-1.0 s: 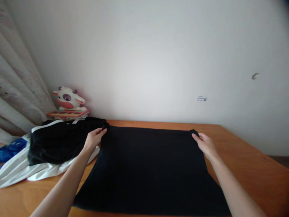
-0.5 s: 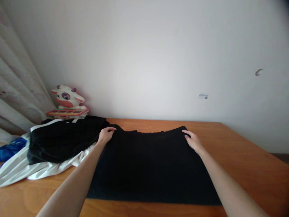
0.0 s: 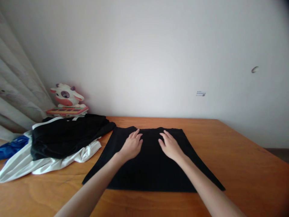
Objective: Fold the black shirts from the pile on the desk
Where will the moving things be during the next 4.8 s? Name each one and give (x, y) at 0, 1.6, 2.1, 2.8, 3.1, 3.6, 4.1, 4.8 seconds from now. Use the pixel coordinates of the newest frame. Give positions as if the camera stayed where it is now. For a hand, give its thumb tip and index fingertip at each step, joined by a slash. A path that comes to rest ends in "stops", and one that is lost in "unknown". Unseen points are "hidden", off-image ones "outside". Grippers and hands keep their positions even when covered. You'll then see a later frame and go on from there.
plain black shirt: (151, 157) (150, 157) (150, 178) (150, 175) (150, 174) (150, 175) (149, 176) (151, 178)
left hand: (140, 140)/(142, 135) (80, 188)/(101, 185) (105, 184)/(113, 178) (130, 138)/(131, 138) (130, 140)/(129, 137) (127, 137)/(129, 138) (141, 142)/(138, 138) (140, 141)/(138, 136)
right hand: (161, 139)/(160, 134) (220, 192)/(196, 181) (197, 192)/(194, 189) (167, 140)/(167, 138) (168, 140)/(168, 139) (171, 139)/(168, 139) (159, 140)/(155, 140) (158, 139)/(164, 134)

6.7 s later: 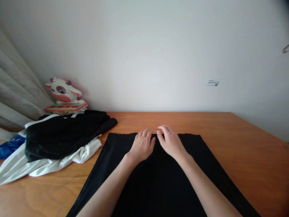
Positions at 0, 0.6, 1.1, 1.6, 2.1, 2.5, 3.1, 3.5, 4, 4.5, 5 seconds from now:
left hand: (152, 140)/(152, 133) (153, 147)/(153, 138) (152, 148)/(155, 145) (152, 158)/(149, 145) (135, 154)/(131, 143) (154, 170)/(152, 155) (138, 170)/(137, 161) (125, 198)/(131, 164) (145, 183)/(150, 164) (149, 200)/(149, 171) outside/(122, 180)
right hand: (159, 133)/(157, 129) (151, 144)/(152, 137) (156, 147)/(153, 142) (153, 157)/(153, 145) (174, 151)/(179, 142) (157, 174)/(149, 158) (168, 167)/(164, 159) (174, 174)/(172, 164) (152, 181)/(144, 163) (154, 200)/(153, 172) (186, 198)/(181, 170)

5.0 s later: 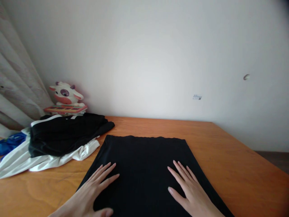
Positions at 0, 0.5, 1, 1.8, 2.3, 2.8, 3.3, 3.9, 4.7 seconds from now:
plain black shirt: (147, 176) (147, 176) (150, 170) (158, 159) (163, 157) (162, 158) (161, 155) (190, 157) (219, 160)
left hand: (109, 206)/(118, 173) (110, 172)/(105, 175) unknown
right hand: (170, 188)/(168, 167) (173, 167)/(176, 167) (156, 179)/(158, 177) (150, 161)/(152, 151) (150, 157)/(154, 148) (151, 145)/(155, 147) (152, 144)/(151, 145) (176, 140)/(176, 141) (202, 140)/(202, 143)

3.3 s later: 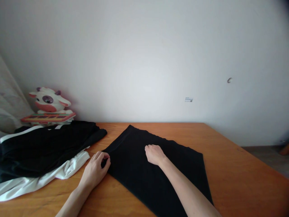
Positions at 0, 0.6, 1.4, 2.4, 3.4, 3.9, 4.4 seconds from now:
plain black shirt: (158, 164) (187, 163) (214, 163) (218, 159) (220, 156) (178, 141) (178, 141)
right hand: (148, 151)/(147, 152) (173, 144)/(172, 145) (197, 142)/(197, 145) (203, 143)/(203, 144) (176, 141)/(182, 137) (189, 143)/(197, 140) (191, 147)/(192, 148)

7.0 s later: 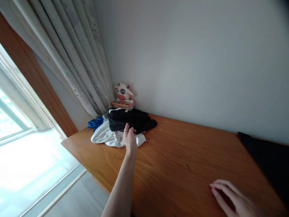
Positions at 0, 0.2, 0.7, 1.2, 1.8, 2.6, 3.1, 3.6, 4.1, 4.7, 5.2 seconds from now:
black shirt with white trim and red print: (128, 118) (129, 118) (129, 121) (129, 121) (176, 143) (224, 172) (216, 167) (218, 172) (217, 192) (205, 186) (199, 179)
left hand: (132, 128)/(128, 123) (143, 127)/(138, 122) (120, 129)/(114, 127) (121, 120)/(119, 119) (212, 179)/(218, 165) (148, 141)/(149, 133) (138, 135)/(138, 134) (200, 167)/(190, 150) (189, 177)/(209, 188) (184, 162)/(184, 152) (158, 148)/(161, 142)

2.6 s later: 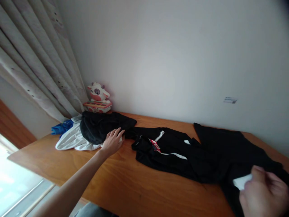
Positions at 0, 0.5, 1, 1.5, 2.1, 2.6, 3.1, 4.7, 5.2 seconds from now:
black shirt with white trim and red print: (181, 154) (175, 152) (175, 154) (172, 170) (165, 167) (161, 163) stops
left hand: (122, 139)/(124, 133) (113, 136)/(113, 134) (163, 154)/(157, 142) (153, 164)/(166, 168) (151, 152)/(152, 144) (131, 145)/(134, 139) (145, 145)/(146, 139) unknown
right hand: (247, 164)/(246, 163) (185, 167)/(194, 159) (165, 170)/(162, 168) (182, 162)/(181, 156) (177, 158)/(179, 152) (194, 144)/(193, 148) (190, 151)/(191, 150) (222, 157)/(219, 151) (199, 158)/(203, 155)

